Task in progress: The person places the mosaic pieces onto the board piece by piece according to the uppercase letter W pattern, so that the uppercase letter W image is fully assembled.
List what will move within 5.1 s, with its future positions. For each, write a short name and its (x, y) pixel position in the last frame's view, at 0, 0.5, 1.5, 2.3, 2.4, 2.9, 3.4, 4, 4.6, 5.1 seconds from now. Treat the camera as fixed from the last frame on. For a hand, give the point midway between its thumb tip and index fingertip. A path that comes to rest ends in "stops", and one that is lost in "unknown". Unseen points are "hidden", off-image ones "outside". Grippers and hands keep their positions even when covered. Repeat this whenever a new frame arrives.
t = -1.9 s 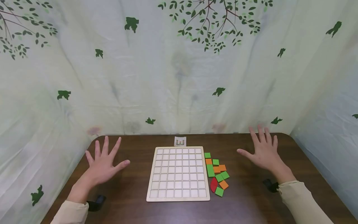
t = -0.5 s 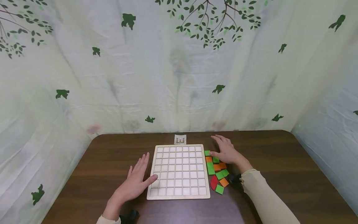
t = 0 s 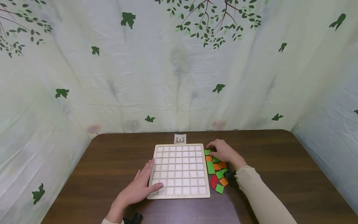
green square tile: (208, 152) (208, 152) (205, 152) (198, 155) (197, 155) (195, 158) (194, 160) stops
left hand: (153, 170) (154, 177) (153, 179) unknown
right hand: (203, 151) (203, 151) (201, 151) (193, 156) (193, 156) (190, 158) (189, 159) (188, 160) (188, 160) (197, 155)

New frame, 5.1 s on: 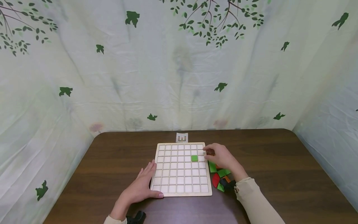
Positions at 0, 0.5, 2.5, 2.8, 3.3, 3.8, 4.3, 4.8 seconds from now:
orange square tile: (210, 157) (210, 157) (210, 155) (210, 153) (208, 154) (205, 156) (201, 159) (197, 162)
right hand: (199, 153) (210, 153) (206, 155) (206, 154) (204, 154) (200, 157) (196, 161) (193, 163)

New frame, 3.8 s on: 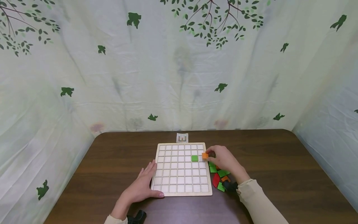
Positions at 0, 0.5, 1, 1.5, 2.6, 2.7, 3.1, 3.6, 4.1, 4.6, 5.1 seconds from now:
orange square tile: (205, 156) (201, 159) (198, 162) (196, 164) stops
right hand: (200, 157) (196, 161) (193, 163) (192, 164) (193, 162) (195, 161) (203, 158) (211, 155) stops

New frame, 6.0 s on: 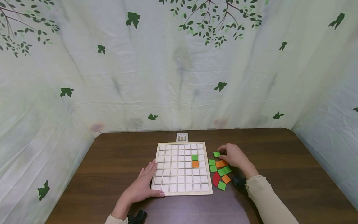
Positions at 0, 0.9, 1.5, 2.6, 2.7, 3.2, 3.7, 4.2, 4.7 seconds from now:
green square tile: (216, 154) (213, 155) (208, 159) (200, 168) (199, 168) (198, 170) stops
right hand: (213, 155) (210, 156) (204, 160) (196, 168) (196, 168) (193, 170) stops

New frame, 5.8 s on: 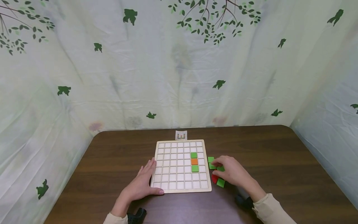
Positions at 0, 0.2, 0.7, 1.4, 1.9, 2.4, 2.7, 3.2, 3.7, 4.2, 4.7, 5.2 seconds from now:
red quarter-circle tile: (215, 176) (215, 176) (216, 174) (215, 174) (215, 174) (215, 173) (215, 172) (212, 173) (206, 174) (200, 175) (198, 176) (197, 176)
right hand: (207, 169) (209, 171) (210, 173) (211, 174) (209, 175) (209, 175) (209, 174) (205, 174) (199, 176) (194, 177) (191, 178) (191, 178)

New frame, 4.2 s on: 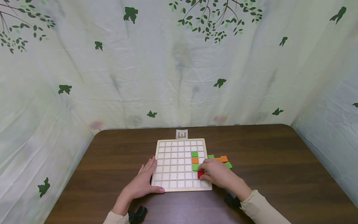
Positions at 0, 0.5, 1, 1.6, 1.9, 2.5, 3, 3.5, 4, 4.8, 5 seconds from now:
right hand: (194, 176) (192, 177) (192, 177) (192, 175) (191, 175) (195, 171) (207, 169) (218, 167) (223, 165) (224, 167) (224, 168)

